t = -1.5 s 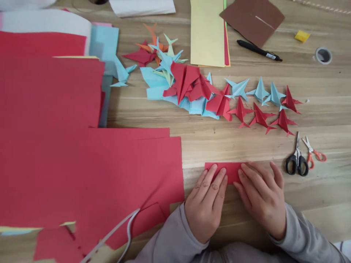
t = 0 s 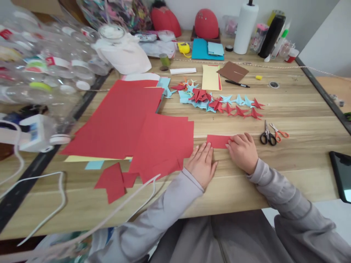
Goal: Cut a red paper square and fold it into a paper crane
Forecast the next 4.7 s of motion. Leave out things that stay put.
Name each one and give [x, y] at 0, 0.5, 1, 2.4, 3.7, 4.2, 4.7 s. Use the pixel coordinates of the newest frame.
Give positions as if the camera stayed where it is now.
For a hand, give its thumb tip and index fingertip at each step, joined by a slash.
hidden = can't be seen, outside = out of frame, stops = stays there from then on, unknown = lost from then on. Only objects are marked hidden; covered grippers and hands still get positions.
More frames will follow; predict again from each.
small folded red paper: [220, 142] [222, 140] [223, 140] [222, 138] [221, 137] [223, 147] [228, 142]
left hand: [216, 160]/[213, 148] [224, 155]/[224, 145] [225, 156]/[224, 144] [221, 145]/[219, 145] [210, 141]/[215, 139] [216, 143]/[218, 147] [204, 135]/[208, 136]
right hand: [227, 145]/[228, 146] [228, 145]/[229, 145] [223, 152]/[224, 149] [225, 144]/[223, 145] [234, 140]/[230, 141] [228, 140]/[229, 144] [236, 133]/[237, 138]

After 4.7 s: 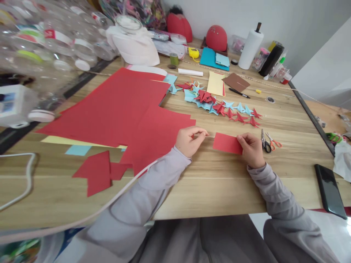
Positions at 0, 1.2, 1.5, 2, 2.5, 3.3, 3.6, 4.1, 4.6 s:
small folded red paper: [228, 144] [222, 144] [222, 144] [223, 144] [226, 141] [226, 143] [219, 136] [221, 147] [220, 145]
left hand: [206, 134]/[209, 136] [227, 153]/[223, 149] [225, 153]/[223, 147] [224, 153]/[223, 146] [222, 150]/[220, 141] [220, 149]/[222, 152] [213, 142]/[214, 147] [220, 151]/[223, 154] [215, 143]/[217, 147]
right hand: [236, 136]/[236, 141] [227, 145]/[228, 150] [224, 152]/[223, 146] [223, 151]/[224, 147] [225, 149]/[227, 142] [225, 151]/[226, 146] [236, 142]/[239, 136] [225, 152]/[221, 152] [239, 141]/[236, 142]

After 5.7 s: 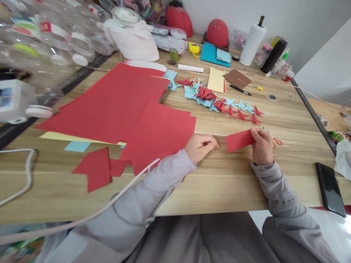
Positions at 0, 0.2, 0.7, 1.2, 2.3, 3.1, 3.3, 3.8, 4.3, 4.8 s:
small folded red paper: [240, 140] [229, 154] [225, 140] [226, 137] [227, 147] [222, 152] stops
left hand: [216, 143]/[216, 150] [221, 145]/[220, 148] [219, 137]/[216, 138] [223, 145]/[224, 145] [228, 147]/[224, 144] [223, 146]/[222, 146] [222, 144]/[221, 144] [222, 144]/[222, 144] stops
right hand: [249, 129]/[249, 134] [236, 137]/[237, 142] [230, 146]/[227, 140] [227, 150]/[228, 146] [229, 143]/[228, 142] [225, 147]/[225, 144] [224, 147]/[225, 144] [224, 148]/[225, 145] stops

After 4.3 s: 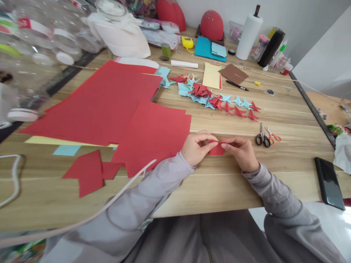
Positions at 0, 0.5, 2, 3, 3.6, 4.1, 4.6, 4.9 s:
small folded red paper: [217, 149] [217, 150] [219, 149] [221, 147] [220, 146] [221, 145] [221, 145] [223, 155]
left hand: [218, 142]/[219, 143] [221, 144]/[219, 145] [221, 141]/[215, 151] [226, 146]/[209, 156] [219, 139]/[218, 146] [221, 140]/[217, 148] [217, 142]/[213, 149] [221, 150]/[214, 156]
right hand: [221, 146]/[222, 143] [221, 147]/[223, 144] [224, 143]/[227, 144] [225, 141]/[229, 143] [227, 139]/[230, 142] [227, 139]/[230, 142] [226, 139]/[227, 142] [220, 146]/[223, 148]

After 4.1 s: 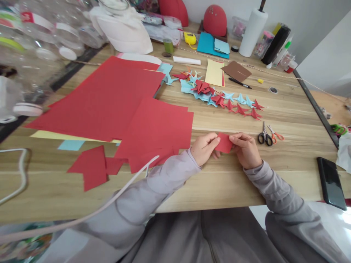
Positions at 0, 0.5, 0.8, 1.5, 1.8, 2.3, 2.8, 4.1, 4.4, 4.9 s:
small folded red paper: [224, 143] [223, 143] [225, 153] [228, 149] [235, 142] [223, 153] [222, 152] [224, 152] [225, 150] [222, 149]
left hand: [224, 138]/[219, 145] [220, 139]/[215, 146] [224, 148]/[216, 154] [221, 147]/[217, 155] [217, 142]/[217, 149] [221, 143]/[220, 148] [221, 142]/[220, 147] [218, 146]/[216, 151] [216, 144]/[214, 149] [221, 143]/[221, 146]
right hand: [230, 137]/[233, 140] [228, 137]/[230, 140] [222, 144]/[225, 146] [229, 137]/[231, 139] [236, 132]/[239, 134] [225, 143]/[226, 146] [229, 143]/[229, 146] [228, 141]/[230, 145] [231, 138]/[233, 142] [226, 140]/[226, 144]

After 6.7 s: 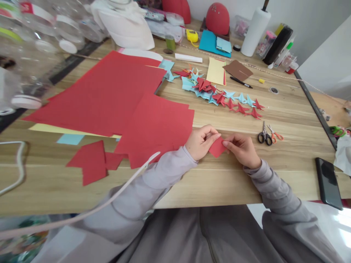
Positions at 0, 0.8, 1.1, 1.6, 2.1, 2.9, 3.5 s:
small folded red paper: [217, 147] [222, 140] [223, 135] [219, 133] [224, 147] [229, 141] [228, 152]
left hand: [220, 134]/[217, 139] [223, 135]/[207, 144] [216, 124]/[205, 136] [222, 133]/[218, 123] [229, 147]/[224, 135] [230, 143]/[221, 144] [226, 150]/[222, 153]
right hand: [223, 143]/[225, 146] [227, 138]/[228, 141] [230, 134]/[230, 136] [227, 140]/[225, 138] [222, 141]/[227, 146] [227, 137]/[232, 142] [223, 141]/[227, 148]

